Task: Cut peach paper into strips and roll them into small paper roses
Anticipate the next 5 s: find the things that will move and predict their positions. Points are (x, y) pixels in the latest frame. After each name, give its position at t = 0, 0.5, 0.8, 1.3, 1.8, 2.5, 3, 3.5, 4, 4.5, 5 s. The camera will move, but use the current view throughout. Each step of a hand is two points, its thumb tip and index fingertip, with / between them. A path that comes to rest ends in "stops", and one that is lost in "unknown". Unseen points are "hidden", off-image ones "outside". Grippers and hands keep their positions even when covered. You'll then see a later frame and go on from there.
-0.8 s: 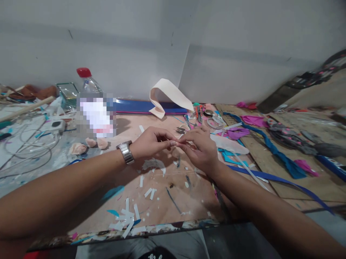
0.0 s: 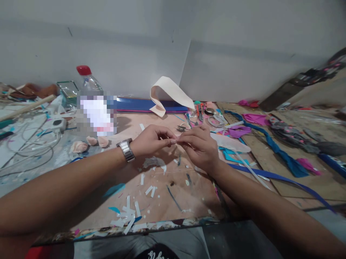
left hand: (178, 142)/(176, 142) (180, 139)/(178, 139) (180, 141)/(178, 140) (178, 140)/(177, 141) (178, 138)/(177, 139) (178, 139)/(178, 139) (178, 138)/(178, 139) (180, 140)/(183, 137) (181, 140)/(182, 137) (181, 141)/(184, 137) (181, 141)/(187, 135)
right hand: (180, 141)/(176, 142) (180, 139)/(179, 141) (178, 139)/(180, 136) (176, 141)/(178, 137) (177, 140)/(179, 139) (177, 140)/(180, 140) (178, 140)/(180, 140) (180, 139)/(183, 140) (180, 139)/(183, 140) (180, 138)/(184, 138) (181, 137)/(184, 135)

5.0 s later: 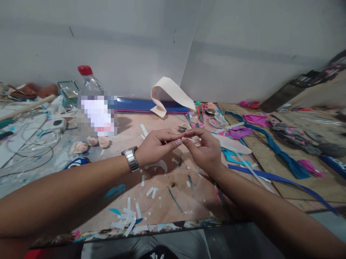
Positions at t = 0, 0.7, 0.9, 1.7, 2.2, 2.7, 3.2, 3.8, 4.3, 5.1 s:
left hand: (183, 142)/(189, 137) (183, 136)/(183, 139) (182, 135)/(183, 137) (185, 139)/(185, 141) (182, 139)/(181, 140) (182, 139)/(179, 143) (179, 139)/(178, 144) (179, 142)/(180, 144) (180, 142)/(178, 140) (180, 144)/(181, 144)
right hand: (182, 138)/(185, 136) (180, 140)/(184, 139) (181, 139)/(184, 139) (182, 140)/(180, 139) (181, 140)/(181, 139) (179, 142)/(179, 139) (180, 142)/(182, 143) (179, 142)/(181, 142) (179, 141)/(180, 141) (177, 145)/(184, 143)

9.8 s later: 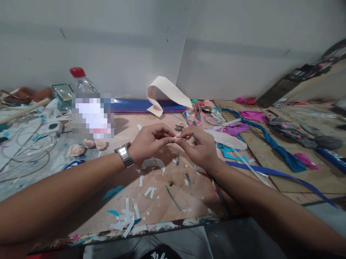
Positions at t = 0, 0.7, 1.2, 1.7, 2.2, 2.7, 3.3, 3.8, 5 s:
right hand: (175, 139)/(180, 139) (173, 141)/(182, 140) (174, 140)/(178, 138) (176, 141)/(172, 136) (175, 141)/(173, 138) (176, 139)/(174, 138) (174, 141)/(178, 139) (173, 144)/(177, 141) (177, 139)/(177, 137)

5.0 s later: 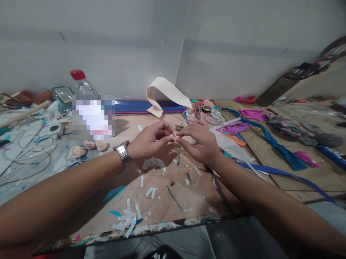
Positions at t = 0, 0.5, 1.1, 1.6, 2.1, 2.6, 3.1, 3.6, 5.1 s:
left hand: (176, 138)/(173, 134) (177, 143)/(176, 137) (176, 142)/(174, 140) (173, 142)/(181, 126) (179, 140)/(180, 123) (180, 142)/(177, 132) (178, 137)/(173, 134) stops

